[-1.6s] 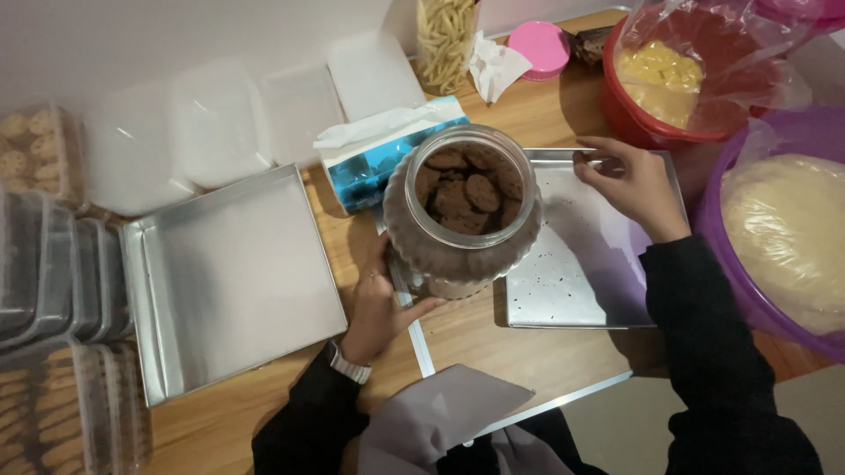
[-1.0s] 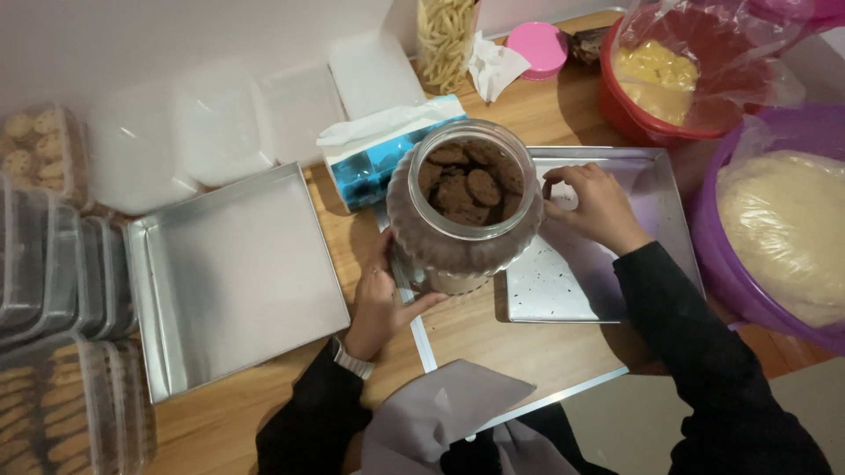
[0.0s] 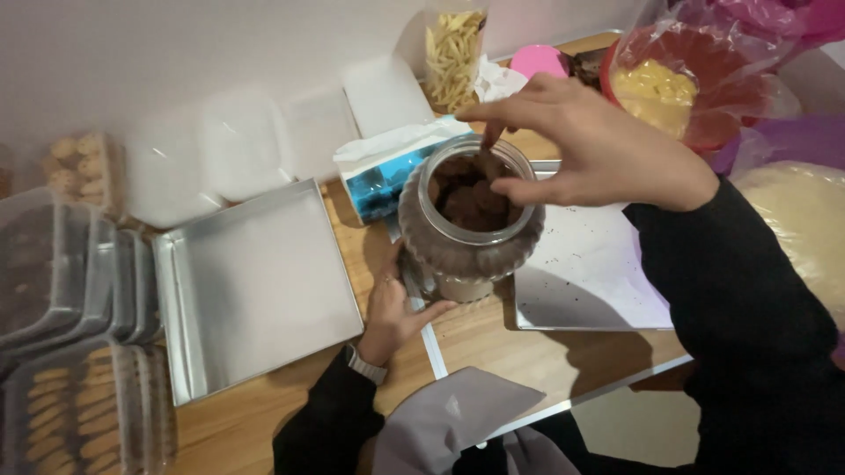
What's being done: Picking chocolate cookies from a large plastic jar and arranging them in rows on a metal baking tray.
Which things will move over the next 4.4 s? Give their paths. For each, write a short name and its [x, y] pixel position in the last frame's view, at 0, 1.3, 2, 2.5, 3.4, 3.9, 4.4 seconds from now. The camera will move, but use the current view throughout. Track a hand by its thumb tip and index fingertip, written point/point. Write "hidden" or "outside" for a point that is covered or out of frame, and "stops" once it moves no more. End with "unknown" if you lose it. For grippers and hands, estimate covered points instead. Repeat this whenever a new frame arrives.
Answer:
clear plastic cookie jar: [471, 220] [457, 223] [457, 223] [457, 223] [467, 226] [491, 239] [492, 247]
pink round jar lid: [539, 63] [539, 63] [539, 63] [539, 63] [539, 63] [539, 63] [529, 128]
left hand: [456, 305]/[399, 236] [662, 193]/[669, 190] [658, 220]/[678, 214] [623, 326]/[629, 268] [464, 226]/[415, 162] [514, 257]/[431, 168] [513, 260]/[421, 174]
right hand: [497, 190]/[459, 117] [817, 229]/[761, 164] [705, 264]/[683, 222] unknown

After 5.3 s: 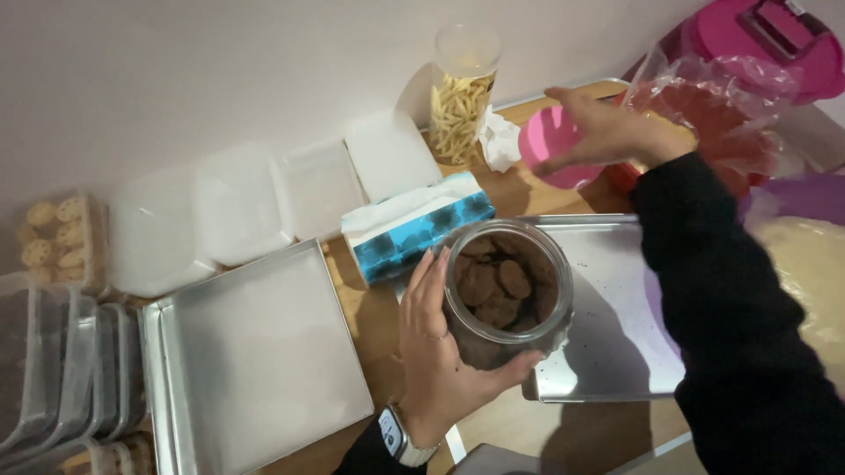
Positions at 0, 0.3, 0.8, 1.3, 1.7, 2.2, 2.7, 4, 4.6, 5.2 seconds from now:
clear plastic cookie jar: [506, 298] [508, 299] [503, 303] [497, 303] [498, 302] [493, 301] [494, 300] [492, 301] [486, 297] [491, 292]
pink round jar lid: [561, 146] [550, 219] [509, 292] [498, 287] [502, 285] [503, 282] [499, 282] [501, 290] [504, 287] [507, 287]
left hand: [539, 353]/[444, 259] [539, 351]/[443, 260] [540, 353]/[443, 266] [533, 348]/[435, 291] [531, 351]/[434, 300] [532, 348]/[429, 294] [532, 351]/[432, 294] [530, 347]/[430, 292] [529, 351]/[434, 290] [534, 374]/[425, 263]
right hand: [539, 177]/[547, 94] [593, 272]/[488, 179] [562, 345]/[448, 250] [530, 348]/[449, 241] [471, 339]/[474, 205] [568, 337]/[439, 270] [540, 353]/[445, 244] [490, 307]/[442, 253] [496, 287]/[475, 215] [493, 350]/[496, 244]

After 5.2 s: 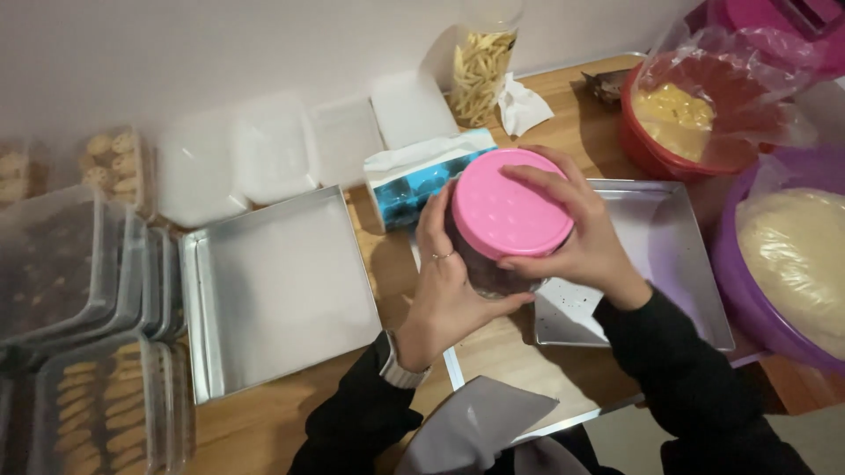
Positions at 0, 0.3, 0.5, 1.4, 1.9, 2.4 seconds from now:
left hand: [533, 299]/[443, 189] [533, 270]/[449, 197] [535, 279]/[449, 199] [533, 273]/[426, 201] [510, 296]/[441, 178] [516, 292]/[431, 196]
right hand: [497, 267]/[508, 171] [470, 242]/[525, 167] [484, 267]/[516, 166] [458, 231]/[499, 152] [494, 258]/[465, 168] [483, 263]/[527, 136]

